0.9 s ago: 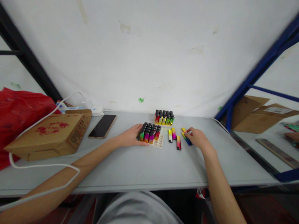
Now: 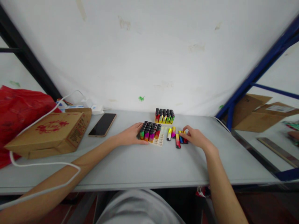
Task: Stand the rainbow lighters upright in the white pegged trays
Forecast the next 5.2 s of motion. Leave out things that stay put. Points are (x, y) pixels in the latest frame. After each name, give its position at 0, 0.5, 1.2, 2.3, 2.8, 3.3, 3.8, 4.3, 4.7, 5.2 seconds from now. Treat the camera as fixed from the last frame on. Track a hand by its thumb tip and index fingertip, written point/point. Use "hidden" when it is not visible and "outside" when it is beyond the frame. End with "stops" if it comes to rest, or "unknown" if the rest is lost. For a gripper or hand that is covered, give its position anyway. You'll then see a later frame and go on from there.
blue and yellow lighter: (181, 138) (180, 138) (180, 135) (183, 127) (177, 128) (171, 132) (167, 135) (159, 136) (158, 135) (158, 133)
right hand: (181, 133)/(182, 133) (179, 132)/(178, 128) (172, 145)/(171, 128) (177, 128)/(179, 126) (176, 117)/(178, 134) (168, 122)/(168, 135) (162, 127)/(163, 134) (158, 133)/(160, 136) (157, 135)/(159, 138) (178, 129)/(180, 133)

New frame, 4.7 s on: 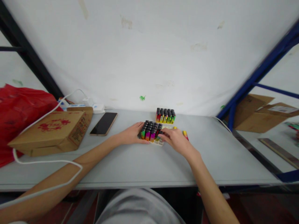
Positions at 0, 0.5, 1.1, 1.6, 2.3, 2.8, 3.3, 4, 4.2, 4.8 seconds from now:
red and yellow lighter: (185, 135) (185, 135) (186, 132) (192, 123) (174, 128) (174, 129) (168, 133) (160, 135) (160, 134) (155, 136)
right hand: (158, 135)/(160, 138) (179, 129)/(180, 132) (188, 134)/(187, 133) (192, 113)/(190, 118) (165, 123)/(173, 135) (167, 125)/(173, 135) (164, 126)/(169, 135) (159, 134)/(161, 137) (159, 135)/(161, 138) (177, 132)/(178, 132)

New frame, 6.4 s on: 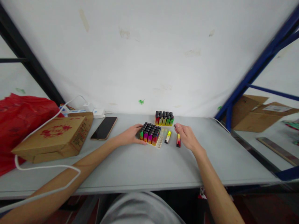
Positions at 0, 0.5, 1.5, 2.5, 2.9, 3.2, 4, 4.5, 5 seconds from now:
white pegged tray of lighters: (152, 136) (152, 135) (151, 135) (151, 135) (152, 135) (152, 135) (152, 134) (152, 130) (152, 130)
magenta and yellow lighter: (176, 128) (170, 132) hidden (163, 134) (164, 133) (164, 133) (162, 131) (162, 125) (162, 125)
white and yellow lighter: (168, 137) (168, 137) (168, 137) (168, 137) (168, 137) (168, 137) (168, 137) (169, 129) (170, 120)
left hand: (147, 145)/(147, 131) (147, 145)/(148, 131) (147, 145)/(148, 130) (147, 145)/(148, 130) (147, 145)/(149, 131) (146, 145)/(148, 130) (148, 142)/(149, 128) (148, 138)/(148, 124) (148, 138)/(148, 124)
right hand: (174, 123)/(178, 135) (169, 122)/(171, 137) unknown

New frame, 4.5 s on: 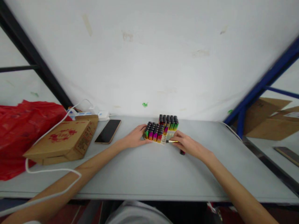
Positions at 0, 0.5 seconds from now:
white and yellow lighter: (172, 139) (173, 132)

